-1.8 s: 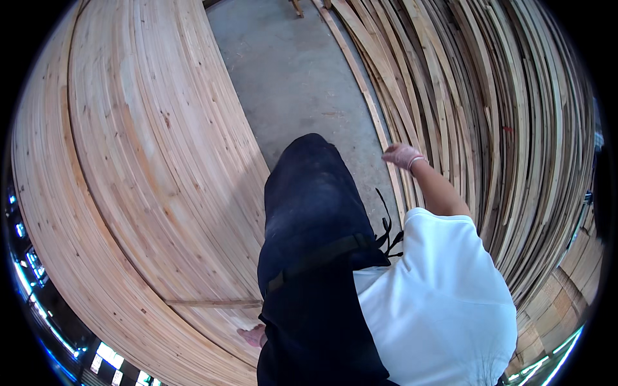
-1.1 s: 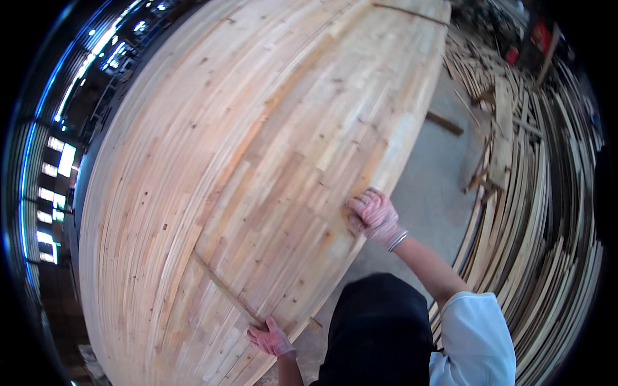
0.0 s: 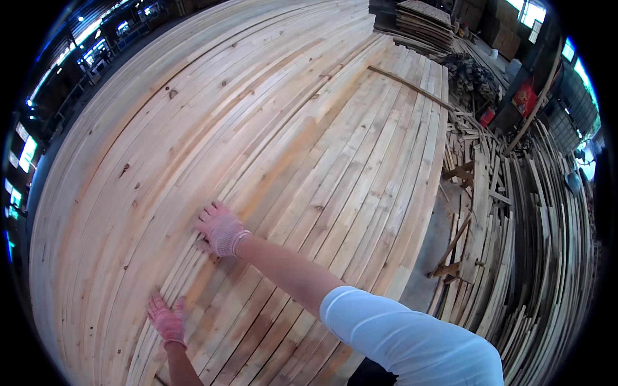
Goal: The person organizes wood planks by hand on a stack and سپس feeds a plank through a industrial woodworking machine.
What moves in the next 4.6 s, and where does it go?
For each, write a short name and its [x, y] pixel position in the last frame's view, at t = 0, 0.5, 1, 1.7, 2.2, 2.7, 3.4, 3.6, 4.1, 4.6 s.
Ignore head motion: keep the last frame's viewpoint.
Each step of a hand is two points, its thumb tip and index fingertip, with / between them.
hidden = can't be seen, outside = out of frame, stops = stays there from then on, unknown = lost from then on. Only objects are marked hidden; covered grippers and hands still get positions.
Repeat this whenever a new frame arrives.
bundle of long pale wood planks: [227, 193] [299, 239] [306, 222] [305, 216] [174, 377] stops
long yellowish wood plank: hidden hidden hidden hidden [362, 304] [435, 348] outside outside outside outside
left hand: [180, 301]/[155, 290] [218, 340]/[194, 336] [220, 339]/[195, 335] [204, 353]/[200, 349] outside outside outside outside outside outside
right hand: [202, 243]/[205, 227] [253, 286]/[261, 272] [249, 287]/[264, 273] [252, 288]/[254, 270] [381, 316]/[372, 290] [453, 339]/[451, 318] [463, 319]/[454, 308] [452, 285]/[444, 278] [457, 277]/[447, 270] [443, 287]/[433, 279]

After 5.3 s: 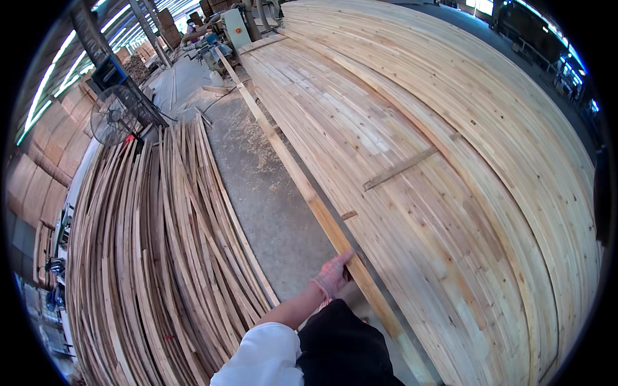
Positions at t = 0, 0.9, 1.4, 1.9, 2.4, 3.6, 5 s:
long yellowish wood plank: [323, 217] [290, 143] [313, 160] [324, 182] [311, 178] [282, 81] [282, 81]
long pale wood plank: hidden hidden hidden hidden hidden [472, 214] [341, 195]
left hand: [351, 248]/[358, 254] [314, 186]/[333, 188] [381, 234]/[387, 245] [328, 185]/[340, 192] [322, 190]/[329, 198] [322, 238]/[324, 245] [362, 221]/[363, 225]
right hand: outside outside outside [388, 292]/[405, 288] [397, 318]/[414, 315] [517, 270]/[517, 269] [398, 341]/[403, 340]

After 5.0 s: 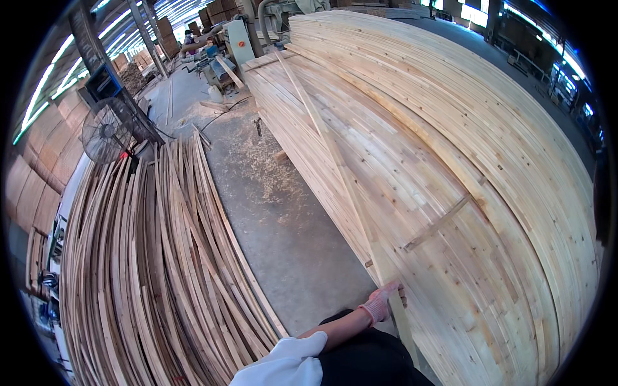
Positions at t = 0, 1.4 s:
long pale wood plank: [375, 251] [326, 232]
left hand: [401, 283]/[402, 287] [403, 344]/[405, 346]
right hand: [427, 383]/[429, 380] [400, 361]/[407, 346]

